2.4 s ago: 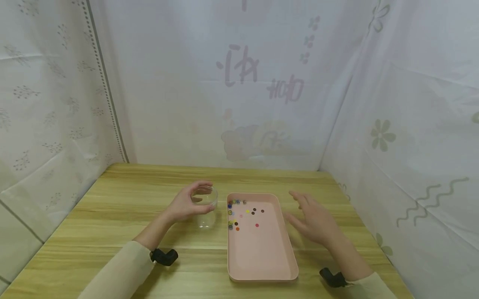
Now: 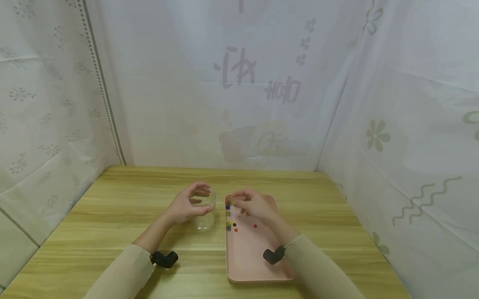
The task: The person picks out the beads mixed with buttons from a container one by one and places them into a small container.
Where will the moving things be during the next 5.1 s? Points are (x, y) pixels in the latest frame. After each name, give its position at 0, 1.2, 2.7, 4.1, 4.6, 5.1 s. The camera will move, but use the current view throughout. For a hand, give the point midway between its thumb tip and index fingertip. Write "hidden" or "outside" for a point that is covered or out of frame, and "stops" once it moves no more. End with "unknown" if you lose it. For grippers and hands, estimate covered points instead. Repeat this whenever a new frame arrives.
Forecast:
amber glass bead: (228, 213) (228, 213) (228, 211) (239, 195) (237, 187) (231, 184)
right hand: (240, 201) (236, 215) (236, 213) (247, 195) (245, 188) (238, 185)

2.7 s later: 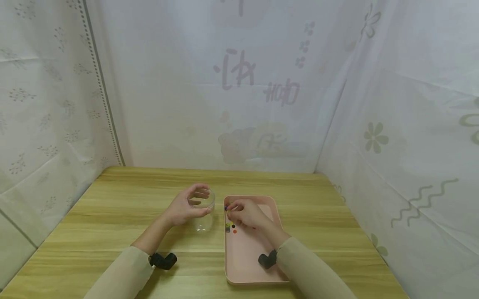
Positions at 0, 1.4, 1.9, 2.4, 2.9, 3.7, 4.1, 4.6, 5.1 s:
amber glass bead: (227, 213) (238, 197) (236, 189) (230, 185) (223, 185) (214, 195) (212, 196) hidden hidden
right hand: (235, 214) (246, 197) (244, 189) (237, 186) (230, 186) (221, 197) (221, 197) (228, 191) (236, 192)

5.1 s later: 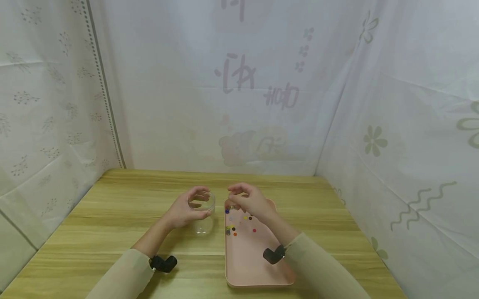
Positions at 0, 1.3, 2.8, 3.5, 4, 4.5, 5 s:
yellow-green glass bead: (228, 228) (228, 228) (228, 225) (230, 219) (233, 210) (236, 206) (238, 200)
right hand: (236, 194) (237, 217) (236, 226) (238, 220) (241, 211) (244, 207) (245, 202)

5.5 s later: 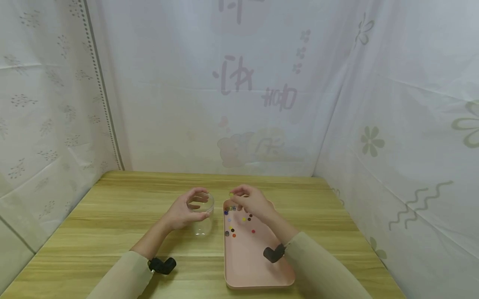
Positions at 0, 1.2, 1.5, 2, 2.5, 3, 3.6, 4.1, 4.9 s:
yellow-green glass bead: (232, 195) (213, 188) (210, 186) (204, 189) (204, 191) (204, 209) (204, 232) stops
right hand: (239, 196) (220, 188) (217, 188) (212, 191) (210, 193) (211, 192) (226, 191) (236, 197) (241, 206)

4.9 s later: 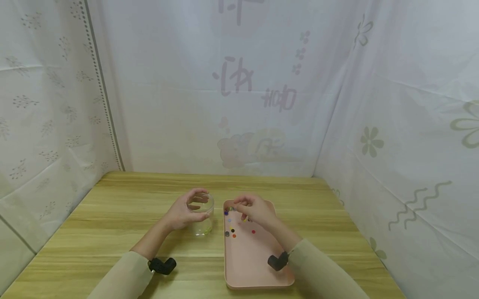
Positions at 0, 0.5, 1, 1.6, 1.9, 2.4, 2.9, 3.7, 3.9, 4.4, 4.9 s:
blue-gray glass bead: (227, 234) (227, 234) (227, 234) (227, 234) (227, 234) (227, 234) (227, 234) (228, 231) (228, 228) (230, 221) (234, 214)
right hand: (241, 206) (239, 212) (237, 217) (235, 227) (235, 232) (235, 235) (235, 235) (235, 233) (236, 228) (237, 222) (241, 215)

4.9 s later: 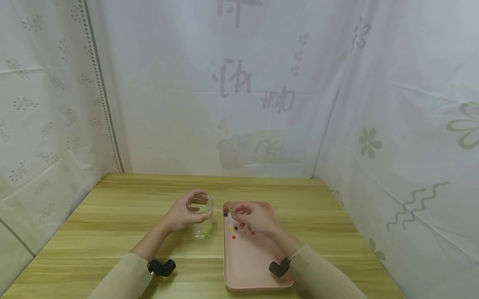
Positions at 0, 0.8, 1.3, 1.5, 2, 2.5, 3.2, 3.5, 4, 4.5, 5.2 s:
blue-gray glass bead: (234, 215) (234, 205) (231, 197) (229, 194) (220, 191) (213, 190) (207, 195) stops
right hand: (241, 216) (241, 206) (238, 199) (236, 196) (227, 192) (220, 191) (214, 195) (212, 196) stops

